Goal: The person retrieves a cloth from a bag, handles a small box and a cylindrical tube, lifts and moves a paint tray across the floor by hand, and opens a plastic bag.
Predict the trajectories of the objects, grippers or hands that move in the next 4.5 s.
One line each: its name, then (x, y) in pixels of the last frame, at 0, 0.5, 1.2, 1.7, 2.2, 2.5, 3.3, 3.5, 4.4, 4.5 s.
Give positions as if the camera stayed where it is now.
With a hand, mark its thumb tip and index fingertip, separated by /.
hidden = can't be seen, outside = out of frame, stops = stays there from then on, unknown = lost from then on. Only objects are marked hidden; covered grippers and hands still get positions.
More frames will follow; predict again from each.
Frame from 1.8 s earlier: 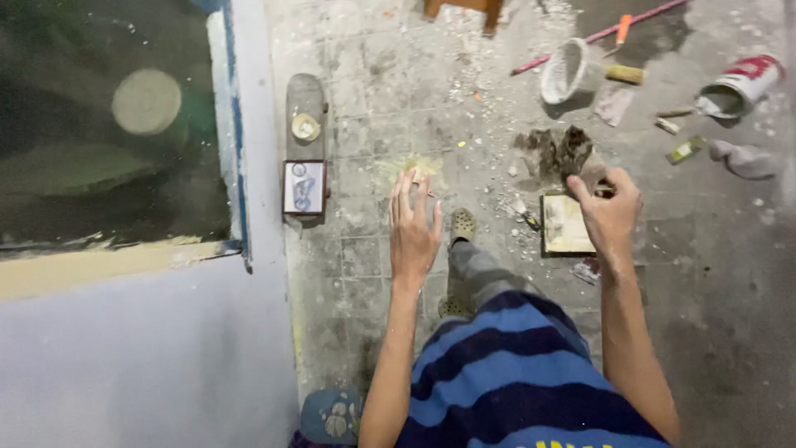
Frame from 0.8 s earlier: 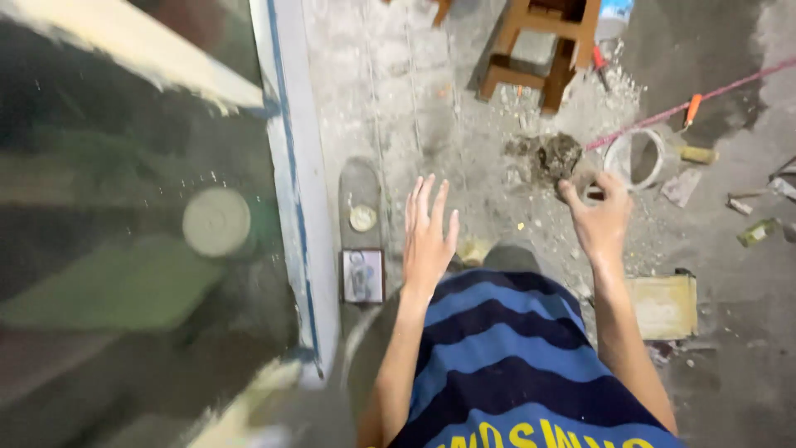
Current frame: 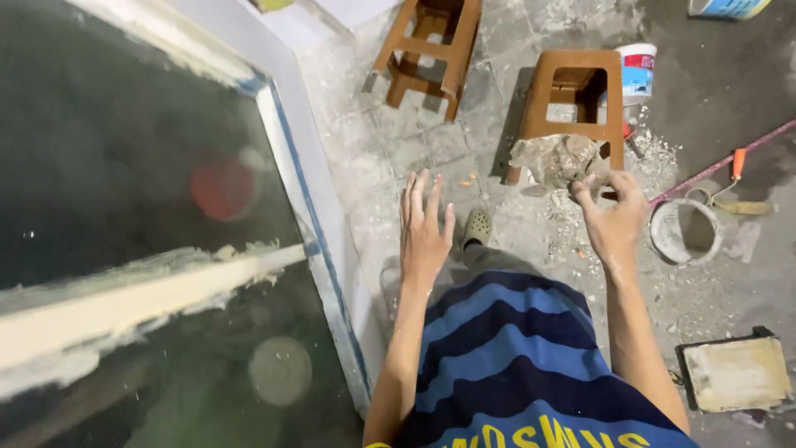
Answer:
dirty brown crumpled rag: (560, 161) (573, 29) outside outside outside outside outside outside outside outside
left hand: (450, 205)/(439, 174) (443, 39)/(438, 7) outside outside outside outside outside outside outside outside
right hand: (576, 186)/(589, 191) (583, 47)/(596, 53) outside outside outside outside outside outside outside outside

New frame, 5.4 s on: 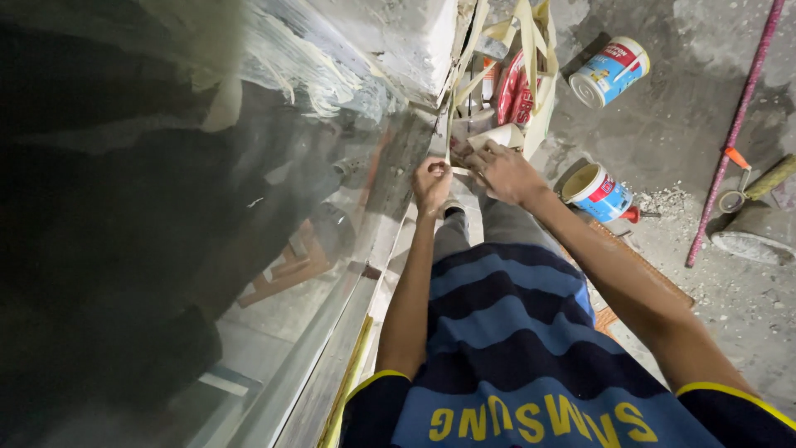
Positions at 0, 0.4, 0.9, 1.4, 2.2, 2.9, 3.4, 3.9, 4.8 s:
dirty brown crumpled rag: (465, 152) (466, 156) (480, 159) (512, 151) hidden hidden hidden hidden hidden
left hand: (447, 166)/(445, 163) (447, 166)/(445, 164) (448, 163)/(445, 161) (471, 166)/(472, 160) (672, 187)/(713, 154) (686, 324)/(734, 331) (676, 389)/(713, 407) outside outside
right hand: (476, 182)/(472, 160) (478, 181)/(472, 164) (494, 184)/(482, 169) (530, 183)/(530, 177) (727, 257)/(751, 251) (636, 418)/(647, 425) outside outside outside

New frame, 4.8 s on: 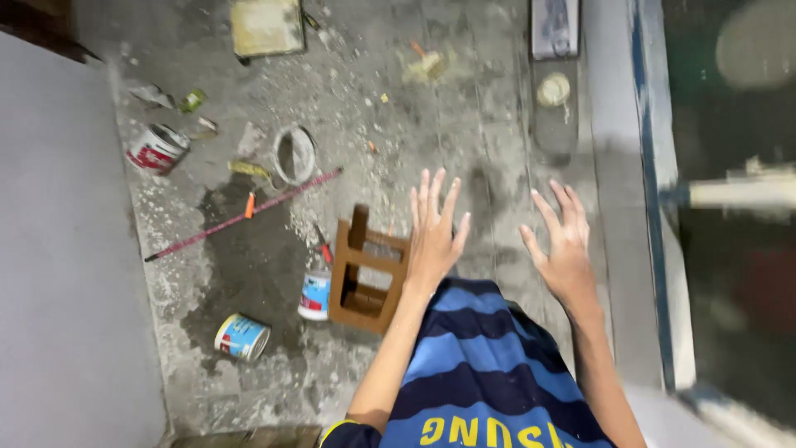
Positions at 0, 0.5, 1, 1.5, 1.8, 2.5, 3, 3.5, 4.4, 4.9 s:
left hand: (467, 216)/(456, 179) (447, 59)/(430, 19) outside outside outside outside outside outside outside outside
right hand: (521, 231)/(534, 194) (523, 71)/(527, 39) outside outside outside outside outside outside outside outside

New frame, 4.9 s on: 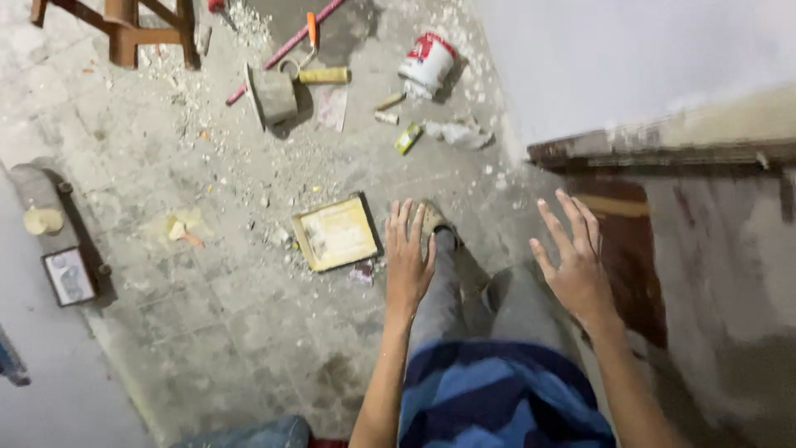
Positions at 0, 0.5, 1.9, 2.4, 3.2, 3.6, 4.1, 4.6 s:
knotted white and clear plastic bag: (458, 132) (458, 132) (459, 127) (425, 88) (448, 407) outside outside outside
left hand: (433, 237)/(421, 204) (411, 145)/(401, 119) (417, 152)/(402, 129) (413, 168)/(378, 145) (466, 440)/outside outside outside outside
right hand: (533, 243)/(540, 202) (482, 110)/(490, 82) (469, 133)/(477, 113) (483, 99)/(469, 57) (489, 375)/(459, 372) outside outside outside

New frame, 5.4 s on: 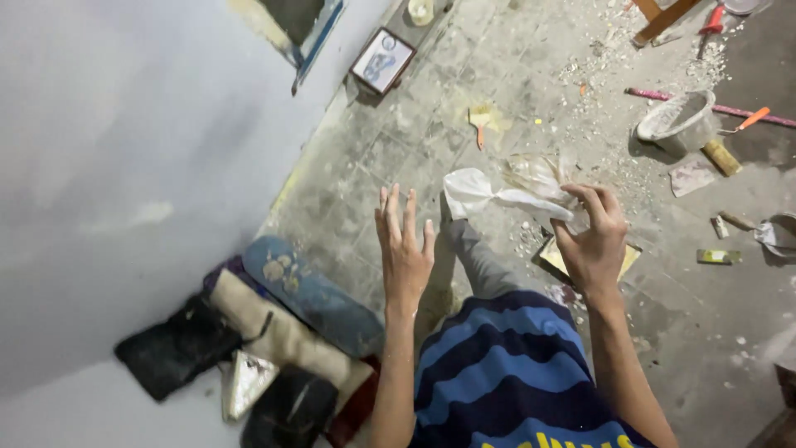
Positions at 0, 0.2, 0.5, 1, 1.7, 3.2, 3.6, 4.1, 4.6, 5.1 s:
knotted white and clear plastic bag: (512, 189) (509, 108) outside outside outside outside outside outside outside outside
left hand: (429, 223)/(410, 191) (424, 140)/(410, 104) (435, 10)/outside outside outside outside outside outside outside outside
right hand: (555, 214)/(566, 187) (551, 133)/(562, 101) (564, 7)/outside outside outside outside outside outside outside outside

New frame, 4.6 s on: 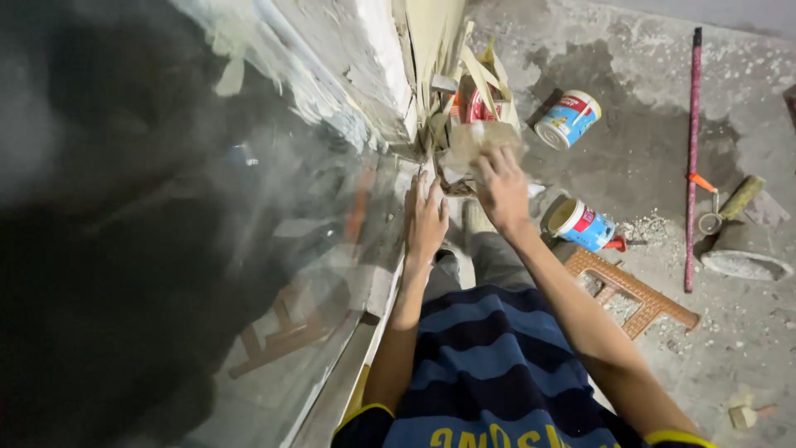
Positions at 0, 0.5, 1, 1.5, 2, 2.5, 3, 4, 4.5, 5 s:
knotted white and clear plastic bag: (479, 147) (458, 133) (464, 129) (460, 135) (454, 128) (454, 140) (454, 142) (454, 144) (460, 136) (460, 136)
cream tote bag: (479, 112) (479, 128) (481, 128) (475, 130) (475, 133) (475, 135) (475, 133) (474, 133) (479, 129) (479, 129)
left hand: (444, 200)/(437, 179) (436, 179)/(431, 176) (444, 181)/(441, 185) (431, 180)/(426, 185) (424, 185)/(420, 189) (432, 187)/(426, 192) (432, 187)/(426, 193) (432, 188)/(426, 192) (435, 192)/(433, 191) (488, 216)/(487, 198)
right hand: (487, 186)/(476, 162) (460, 156)/(454, 146) (461, 164)/(442, 148) (450, 167)/(443, 154) (457, 175)/(433, 157) (468, 182)/(453, 171) (445, 189)/(451, 169) (448, 191)/(461, 171) (480, 221)/(486, 199) (570, 257)/(583, 239)

